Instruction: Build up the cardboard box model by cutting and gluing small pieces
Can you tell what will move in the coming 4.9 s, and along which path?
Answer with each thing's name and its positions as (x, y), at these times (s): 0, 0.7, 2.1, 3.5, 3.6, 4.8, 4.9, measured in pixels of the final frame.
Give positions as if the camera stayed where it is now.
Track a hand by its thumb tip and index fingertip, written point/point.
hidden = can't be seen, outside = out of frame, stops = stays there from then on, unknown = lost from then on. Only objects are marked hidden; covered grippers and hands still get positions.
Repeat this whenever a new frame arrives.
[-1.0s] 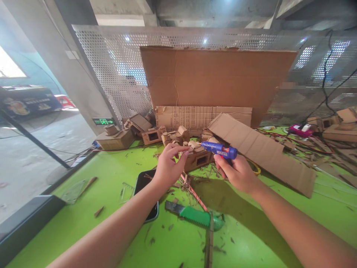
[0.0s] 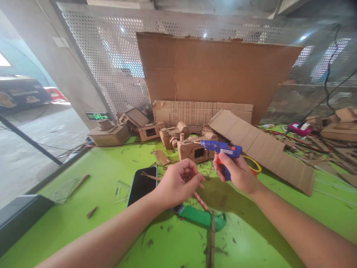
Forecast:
blue hot glue gun: (223, 150) (218, 154) (219, 154) (219, 157) (219, 156) (222, 149) (222, 150)
left hand: (205, 176)/(197, 178) (199, 177)/(210, 158) (205, 168)/(202, 170) (199, 164)/(201, 161) (200, 166)/(201, 159) (201, 163)/(202, 160) (201, 163)/(202, 160)
right hand: (219, 155)/(215, 164) (215, 159)/(212, 172) (217, 158)/(212, 168) (215, 163)/(211, 176) (215, 163)/(211, 176) (222, 151)/(215, 162) (222, 152)/(214, 163)

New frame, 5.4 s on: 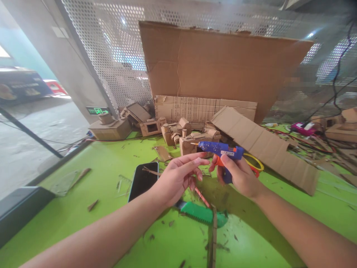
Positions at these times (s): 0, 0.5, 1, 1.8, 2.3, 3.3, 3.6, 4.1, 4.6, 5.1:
left hand: (205, 161)/(206, 156) (205, 159)/(203, 165) (204, 158)/(205, 158) (203, 157)/(203, 166) (207, 162)/(207, 164) (204, 158)/(204, 163) (204, 158)/(204, 162) (202, 156)/(204, 158) (203, 156)/(200, 171) (203, 159)/(204, 167)
right hand: (220, 156)/(214, 165) (221, 155)/(214, 165) (217, 159)/(211, 168) (220, 153)/(213, 165) (223, 149)/(215, 161) (218, 155)/(212, 167) (216, 158)/(209, 168) (217, 157)/(212, 169) (220, 154)/(213, 166) (216, 162)/(211, 175)

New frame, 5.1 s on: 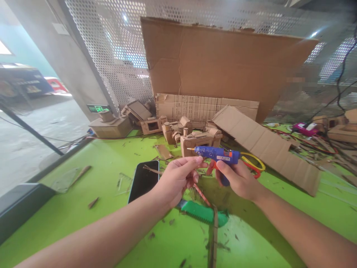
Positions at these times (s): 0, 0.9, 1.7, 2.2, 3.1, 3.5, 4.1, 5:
blue hot glue gun: (220, 156) (224, 148) (224, 148) (223, 149) stops
left hand: (204, 158)/(205, 166) (207, 161)/(210, 163) (213, 167)/(205, 172) (211, 164)/(203, 170) (208, 162)/(207, 168) (212, 165)/(212, 171) (205, 163)/(210, 170) (213, 168)/(213, 176)
right hand: (217, 162)/(212, 174) (224, 151)/(215, 161) (222, 151)/(215, 162) (222, 152)/(215, 164) (221, 154)/(214, 165) stops

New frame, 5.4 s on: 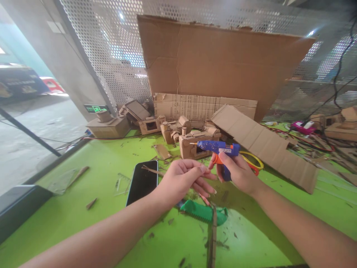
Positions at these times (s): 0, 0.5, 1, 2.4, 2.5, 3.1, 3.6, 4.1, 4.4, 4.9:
left hand: (212, 168)/(213, 177) (214, 168)/(214, 177) (212, 167)/(212, 177) (218, 179)/(217, 181) (218, 177)/(216, 181) (216, 178)/(213, 180) (214, 171)/(205, 176) (213, 170)/(206, 172) (209, 168)/(207, 167) (202, 164)/(203, 160)

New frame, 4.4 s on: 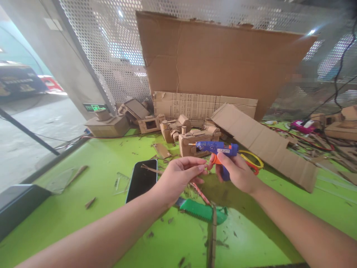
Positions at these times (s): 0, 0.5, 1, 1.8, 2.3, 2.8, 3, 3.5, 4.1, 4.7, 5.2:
left hand: (209, 167)/(207, 166) (202, 163)/(203, 159) (198, 164)/(197, 162) (201, 182)/(195, 180) (217, 182)/(209, 182) (211, 167)/(216, 180) (213, 170)/(218, 180) (213, 181)/(208, 180) (222, 181)/(217, 184) (214, 174)/(211, 175) (204, 185)/(203, 182)

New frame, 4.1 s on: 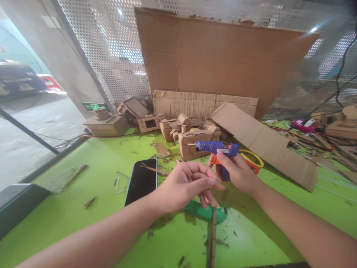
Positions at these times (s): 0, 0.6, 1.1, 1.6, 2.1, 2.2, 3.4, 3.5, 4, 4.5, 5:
left hand: (222, 180)/(217, 184) (214, 173)/(211, 174) (203, 184)/(203, 181) (206, 160)/(199, 167) (197, 160)/(198, 148) (198, 161)/(199, 149) (209, 171)/(201, 174) (211, 172)/(206, 174) (214, 172)/(204, 174) (201, 165)/(207, 157) (200, 173)/(206, 165)

